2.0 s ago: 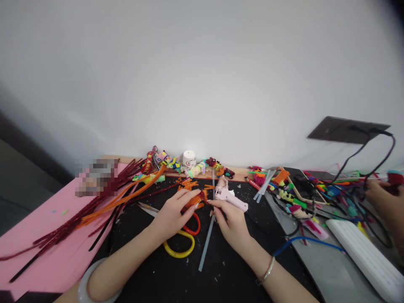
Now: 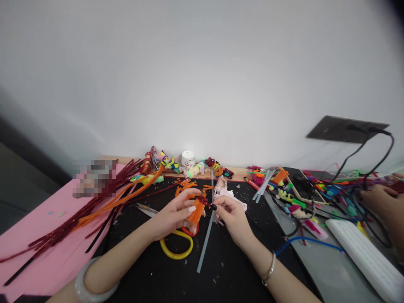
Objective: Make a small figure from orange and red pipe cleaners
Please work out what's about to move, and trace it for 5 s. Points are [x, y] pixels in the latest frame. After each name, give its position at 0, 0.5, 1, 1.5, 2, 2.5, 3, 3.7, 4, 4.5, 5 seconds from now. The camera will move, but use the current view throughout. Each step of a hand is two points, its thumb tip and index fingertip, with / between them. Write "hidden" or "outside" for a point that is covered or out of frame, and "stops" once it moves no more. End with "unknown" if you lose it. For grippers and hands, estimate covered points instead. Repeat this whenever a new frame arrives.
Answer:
left hand: [196, 208]/[201, 194] [195, 205]/[201, 195] [196, 205]/[201, 196] [202, 212]/[200, 197] [199, 213]/[200, 196] [200, 214]/[202, 201] stops
right hand: [212, 205]/[213, 208] [212, 206]/[210, 196] [212, 207]/[203, 201] stops

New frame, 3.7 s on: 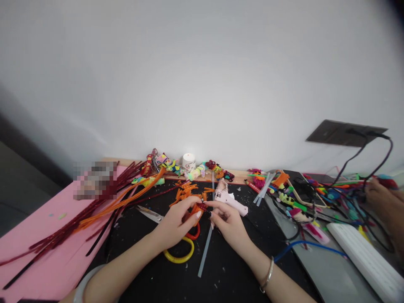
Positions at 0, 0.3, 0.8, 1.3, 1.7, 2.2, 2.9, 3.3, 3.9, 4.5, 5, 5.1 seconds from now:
orange and red pipe cleaner figure: [197, 210] [197, 210] [199, 211] [199, 211] [196, 208] [193, 203] [187, 196] [190, 199] stops
pale pink hot glue gun: [228, 199] [228, 199] [228, 199] [228, 199] [228, 199] [226, 197] [225, 195] [217, 206] stops
left hand: [199, 213]/[203, 205] [199, 212]/[203, 205] [201, 210]/[201, 204] [200, 210]/[201, 207] [197, 209]/[200, 206] [192, 196]/[191, 193] [185, 191]/[185, 186] [189, 193]/[188, 188] stops
right hand: [210, 213]/[203, 205] [210, 213]/[203, 205] [211, 213]/[204, 205] [211, 214]/[203, 206] [211, 221]/[205, 210] [232, 207]/[230, 189] [224, 203]/[221, 197] [213, 213]/[212, 216] [213, 213]/[209, 214] [214, 212]/[212, 215] [216, 211]/[217, 218] [216, 211]/[216, 218]

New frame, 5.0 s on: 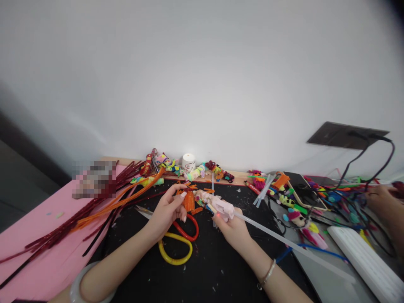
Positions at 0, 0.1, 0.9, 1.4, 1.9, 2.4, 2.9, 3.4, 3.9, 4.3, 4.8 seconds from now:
orange and red pipe cleaner figure: [189, 199] [189, 200] [186, 197] [191, 204] [196, 210] [197, 211] [198, 217] [199, 219] [200, 218] [198, 216] [198, 213]
pale pink hot glue gun: [218, 205] [218, 205] [224, 200] [224, 199] [228, 200] stops
left hand: [188, 193]/[187, 189] [188, 193]/[187, 189] [185, 191]/[183, 186] [191, 200]/[193, 195] [197, 210]/[201, 206] [199, 214]/[200, 206] [200, 211]/[201, 206] [200, 211]/[203, 205] [201, 211]/[203, 204] [206, 233]/[200, 205] [203, 222]/[197, 208]
right hand: [215, 212]/[216, 219] [216, 212]/[216, 219] [234, 208]/[229, 196] [224, 208]/[221, 193] [210, 214]/[210, 221] [212, 212]/[210, 218] [215, 211]/[214, 220] [213, 211]/[211, 222] stops

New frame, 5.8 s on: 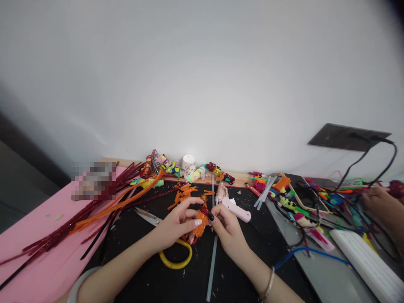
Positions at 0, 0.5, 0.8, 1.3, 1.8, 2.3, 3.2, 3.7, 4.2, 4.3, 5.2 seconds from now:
orange and red pipe cleaner figure: [201, 221] [200, 221] [199, 221] [198, 221] [199, 217] [191, 207] [188, 202] [190, 204] stops
pale pink hot glue gun: [229, 203] [229, 203] [229, 203] [229, 203] [229, 203] [225, 202] [221, 202] [220, 206] stops
left hand: [203, 219]/[204, 205] [202, 221]/[204, 209] [200, 214]/[202, 210] [198, 213]/[201, 210] [196, 214]/[204, 214] [191, 199]/[191, 195] [186, 194]/[187, 190] [188, 197]/[188, 191] stops
right hand: [211, 216]/[212, 223] [211, 216]/[212, 222] [212, 216]/[212, 222] [213, 218]/[212, 223] [208, 227]/[205, 232] [233, 213]/[230, 197] [218, 210]/[214, 208] [214, 215]/[211, 207] [214, 216]/[211, 213] stops

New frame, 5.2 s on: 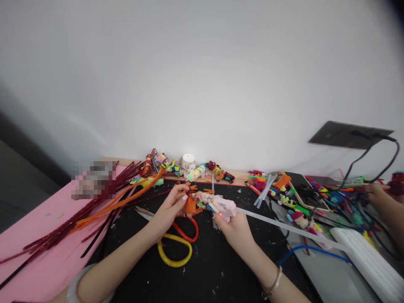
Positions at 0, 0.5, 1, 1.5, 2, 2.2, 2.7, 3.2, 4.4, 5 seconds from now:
orange and red pipe cleaner figure: [190, 204] [190, 201] [189, 200] [189, 204] [198, 213] [197, 213] [197, 213] [199, 215] [202, 218] [203, 218]
pale pink hot glue gun: [220, 205] [221, 204] [222, 200] [225, 197] [229, 200] stops
left hand: [188, 195]/[189, 190] [187, 194]/[187, 189] [186, 193]/[187, 188] [189, 198]/[191, 193] [195, 212]/[203, 208] [195, 212]/[201, 205] [199, 220]/[200, 206] [201, 221]/[201, 207] [202, 221]/[203, 201] [202, 222]/[205, 206]
right hand: [215, 214]/[211, 214] [217, 212]/[213, 210] [222, 206]/[221, 204] [226, 209]/[226, 190] [209, 223]/[206, 227] [210, 219]/[208, 225] [211, 218]/[210, 224] [213, 214]/[212, 219] [210, 211]/[213, 215] [210, 212]/[212, 207]

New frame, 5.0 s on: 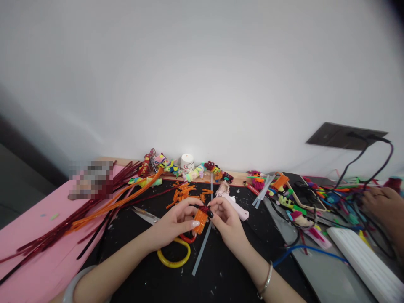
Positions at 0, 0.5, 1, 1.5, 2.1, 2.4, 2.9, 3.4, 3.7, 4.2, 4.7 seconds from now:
orange and red pipe cleaner figure: [201, 218] [199, 213] [199, 208] stops
left hand: [201, 222]/[203, 207] [198, 215]/[200, 202] [194, 216]/[194, 204] [193, 214]/[196, 201] [191, 208]/[195, 205] [191, 208]/[192, 206] [192, 208]/[191, 207] [191, 208]/[191, 208] [191, 207]/[191, 208] [188, 204]/[193, 207] [193, 213]/[191, 207]
right hand: [209, 212]/[210, 207] [216, 206]/[216, 213] [201, 219]/[205, 214] [206, 213]/[203, 208] [208, 211]/[205, 210] [207, 213]/[204, 209] [208, 215]/[204, 207] [208, 217]/[204, 208] [209, 216]/[203, 207] [210, 214]/[206, 205] [208, 216]/[203, 208]

